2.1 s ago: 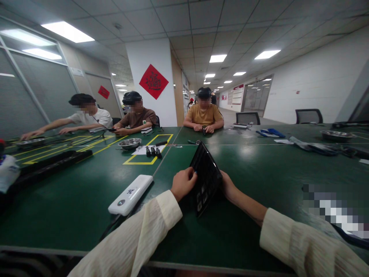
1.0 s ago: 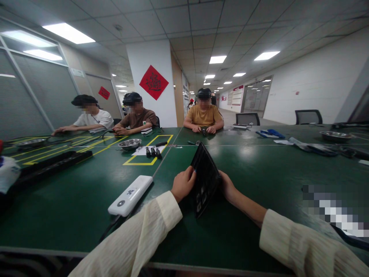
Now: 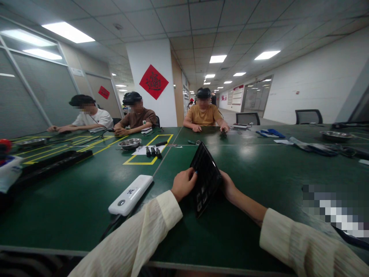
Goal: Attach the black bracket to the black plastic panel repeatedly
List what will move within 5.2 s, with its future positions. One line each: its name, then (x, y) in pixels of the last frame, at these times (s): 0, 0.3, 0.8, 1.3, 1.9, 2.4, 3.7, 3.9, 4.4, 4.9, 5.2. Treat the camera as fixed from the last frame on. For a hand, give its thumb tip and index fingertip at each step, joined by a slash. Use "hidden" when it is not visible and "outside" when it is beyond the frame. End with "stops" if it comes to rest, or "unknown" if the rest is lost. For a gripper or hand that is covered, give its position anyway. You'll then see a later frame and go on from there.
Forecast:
right hand: (215, 172)/(211, 175) (215, 173)/(210, 174) (214, 171)/(210, 168) stops

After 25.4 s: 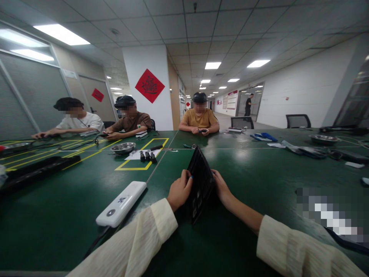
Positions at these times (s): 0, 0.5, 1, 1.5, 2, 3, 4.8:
right hand: (211, 173)/(208, 172) (211, 173)/(207, 172) (211, 173)/(207, 173) (212, 173)/(207, 172) (211, 173)/(207, 172) (212, 173)/(208, 173) (202, 174)/(200, 167)

